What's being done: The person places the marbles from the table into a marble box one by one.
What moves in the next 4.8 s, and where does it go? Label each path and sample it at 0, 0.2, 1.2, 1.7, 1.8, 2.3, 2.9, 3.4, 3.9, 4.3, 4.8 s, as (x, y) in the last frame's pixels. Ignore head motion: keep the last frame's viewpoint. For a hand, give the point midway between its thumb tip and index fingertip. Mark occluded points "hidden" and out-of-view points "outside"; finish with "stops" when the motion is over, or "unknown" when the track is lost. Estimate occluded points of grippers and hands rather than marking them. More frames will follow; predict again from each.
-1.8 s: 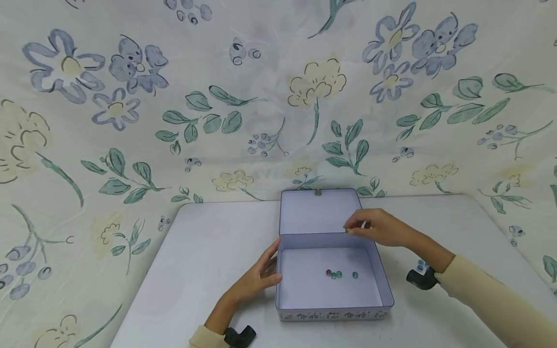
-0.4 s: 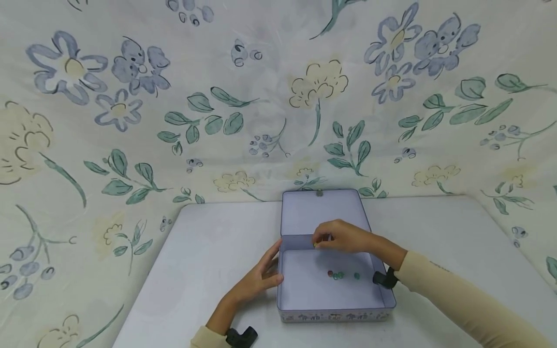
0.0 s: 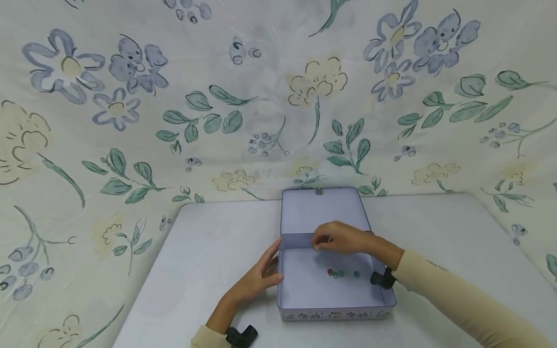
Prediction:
yellow-green glass marble: (315, 246) (312, 253) (316, 267) (318, 269) (318, 268) (318, 270) (318, 271) (335, 283) stops
right hand: (300, 248) (298, 252) (302, 262) (303, 264) (303, 265) (302, 264) (301, 264) (302, 250) (338, 231) (369, 232) (396, 235)

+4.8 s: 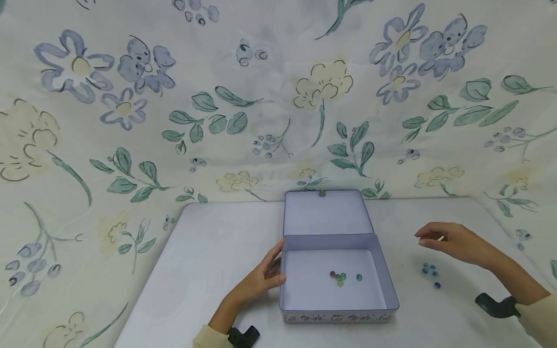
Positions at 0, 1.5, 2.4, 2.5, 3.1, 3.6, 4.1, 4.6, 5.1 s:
blue glass marble: (433, 268) (433, 268) (430, 266) (431, 266) (432, 266) (432, 265) (435, 263) (438, 256) (417, 246)
right hand: (400, 238) (416, 263) (414, 264) (414, 264) (414, 264) (414, 262) (416, 259) (417, 254) (398, 245)

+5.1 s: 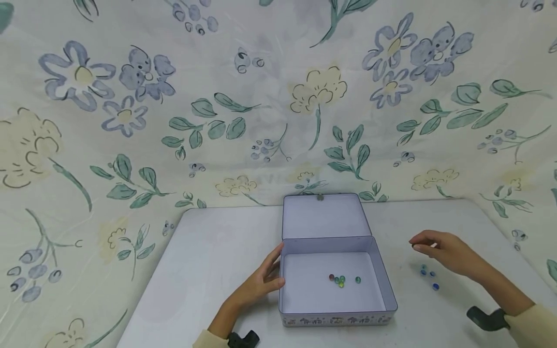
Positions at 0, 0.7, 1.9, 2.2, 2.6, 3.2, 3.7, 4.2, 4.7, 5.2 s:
blue glass marble: (413, 245) (374, 236) (325, 237) (320, 245) (316, 254) (314, 263) (317, 267) (320, 268) stops
right hand: (395, 244) (358, 236) (310, 239) (304, 247) (299, 254) (298, 262) (301, 268) (304, 269) stops

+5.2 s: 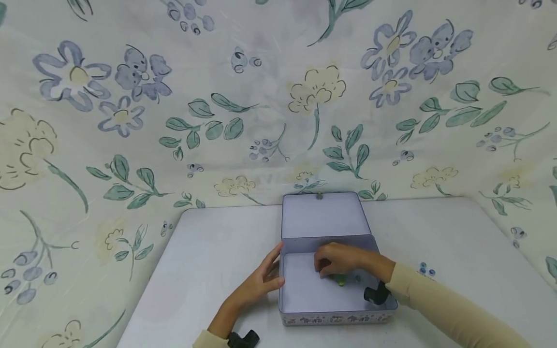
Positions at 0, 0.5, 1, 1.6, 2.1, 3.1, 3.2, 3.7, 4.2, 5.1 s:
blue glass marble: (319, 275) (329, 281) stops
right hand: (305, 272) (300, 269) (306, 261) (328, 249) (352, 240) (400, 248) (401, 249) (405, 254) (404, 259) (404, 264)

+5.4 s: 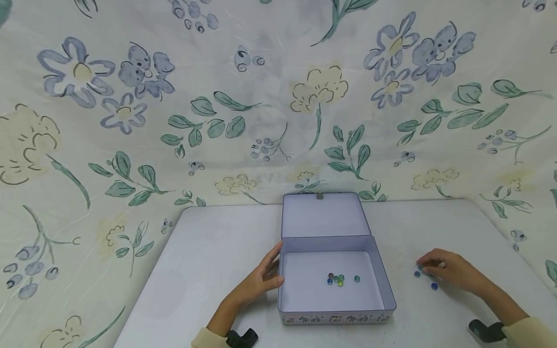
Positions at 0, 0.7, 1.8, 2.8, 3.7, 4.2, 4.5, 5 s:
blue glass marble: (419, 266) (423, 268) (421, 254) (389, 239) (355, 236) (333, 238) (320, 242) (306, 254)
right hand: (403, 266) (404, 266) (403, 253) (373, 238) (339, 236) (318, 238) (305, 243) (292, 254)

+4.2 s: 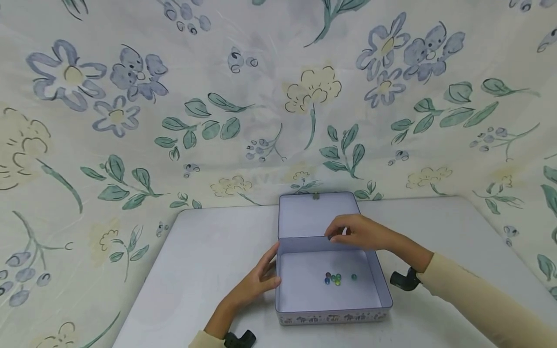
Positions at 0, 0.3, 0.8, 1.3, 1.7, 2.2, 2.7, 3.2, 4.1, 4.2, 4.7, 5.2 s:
blue glass marble: (329, 238) (316, 243) (302, 255) (299, 264) (300, 267) (302, 271) (305, 276) (308, 278) (308, 277) (308, 277) (314, 275) (314, 275)
right hand: (314, 238) (302, 243) (288, 255) (285, 264) (286, 265) (286, 270) (288, 274) (291, 277) (292, 276) (291, 276) (289, 265) (323, 245)

